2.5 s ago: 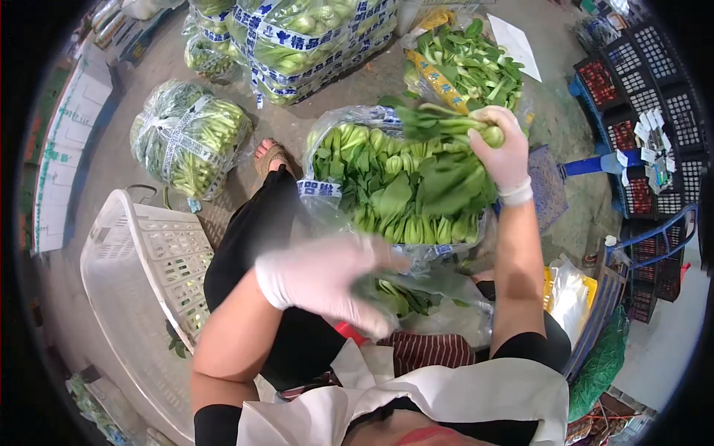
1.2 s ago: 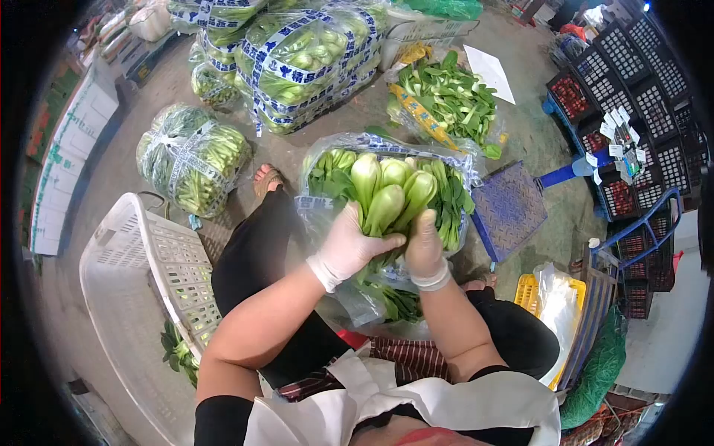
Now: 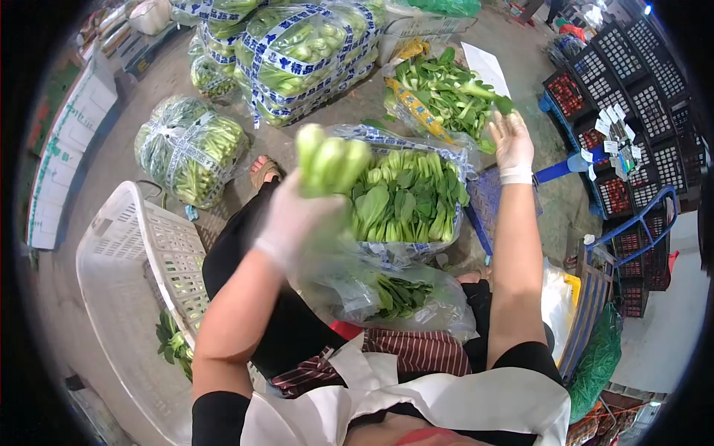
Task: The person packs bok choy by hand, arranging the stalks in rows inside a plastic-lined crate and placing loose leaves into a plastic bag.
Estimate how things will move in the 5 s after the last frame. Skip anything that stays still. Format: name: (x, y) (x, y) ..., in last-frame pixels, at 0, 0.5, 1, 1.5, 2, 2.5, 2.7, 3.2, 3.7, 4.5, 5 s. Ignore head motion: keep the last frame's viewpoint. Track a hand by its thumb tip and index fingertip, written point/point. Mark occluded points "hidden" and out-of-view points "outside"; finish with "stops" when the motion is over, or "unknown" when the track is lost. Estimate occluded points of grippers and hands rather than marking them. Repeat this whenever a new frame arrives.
bunch of bok choy: (328, 176) (139, 339) hidden hidden hidden hidden hidden hidden hidden hidden hidden
clear plastic bag of loose leaves: (396, 298) (396, 298) (396, 298) (396, 298) (396, 298) (388, 282) (396, 284) (386, 281) (379, 282) (375, 284) (374, 287)
small sprig of bok choy leaves: hidden hidden hidden hidden (345, 156) (396, 170) (394, 256) hidden hidden hidden hidden
left hand: (341, 201)/(330, 171) (151, 353)/(131, 343) (171, 242)/(135, 216) (359, 227)/(354, 196) (375, 315)/(414, 271) (324, 283)/(335, 272) (328, 279)/(338, 267) (334, 287)/(342, 276) (330, 286)/(335, 274) (332, 288)/(337, 275) (342, 293)/(344, 278)
right hand: (512, 115)/(509, 109) (451, 175)/(441, 177) (366, 159)/(369, 153) (328, 151)/(345, 145) (336, 156)/(343, 147) (413, 166)/(407, 157) (410, 245)/(404, 235) (364, 221)/(357, 216) (349, 152)/(350, 150) (332, 150)/(352, 145) (311, 160)/(325, 144)

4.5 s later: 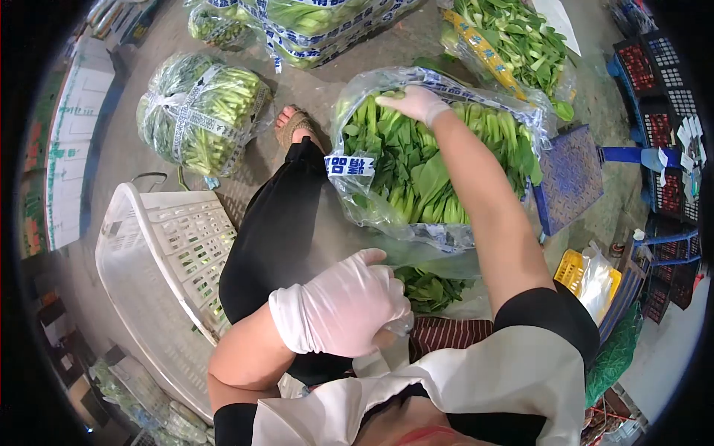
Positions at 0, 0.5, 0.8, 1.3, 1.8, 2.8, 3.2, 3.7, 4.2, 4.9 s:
large bunch of bok choy: (374, 128) (373, 128) (374, 136) (374, 135) (395, 129) (409, 132) (481, 206) (476, 213) (464, 205) (127, 323)
left hand: (385, 334)/(392, 313) (397, 336)/(400, 315) (390, 335)/(398, 309) (410, 216)/(412, 189) (379, 150)/(356, 109) (411, 168)/(396, 123) (460, 257)/(456, 172) (497, 282)/(475, 163) (461, 255)/(450, 161) (129, 361)/(121, 309)
right hand: (379, 103)/(403, 93) (352, 118)/(368, 93) (360, 127)/(367, 101) (384, 138)/(377, 112) (409, 124)/(445, 104) (414, 148)/(424, 117) (482, 260)/(529, 163) (486, 313)/(511, 170) (519, 205)/(512, 178) (460, 207)/(457, 193)

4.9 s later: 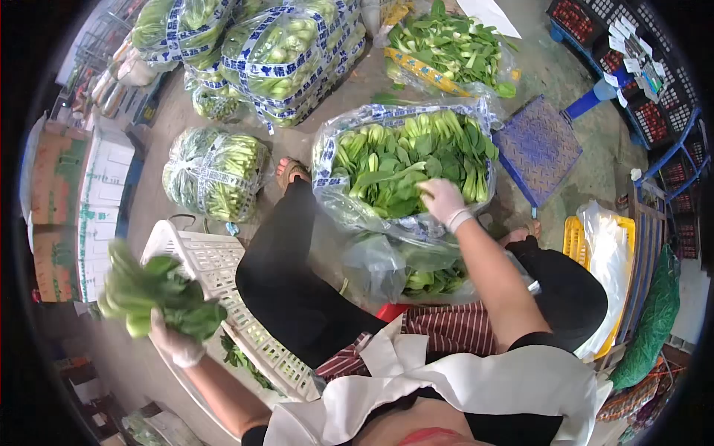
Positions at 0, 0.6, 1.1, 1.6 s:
large bunch of bok choy: (160, 295) (250, 370) hidden hidden
left hand: (155, 310)/(157, 283) (249, 368)/(235, 360) (226, 288)/(207, 272) (375, 324)/(362, 317)
right hand: (425, 197)/(419, 186) (454, 264)/(453, 253) (395, 166)/(394, 165) (396, 185)/(378, 170)

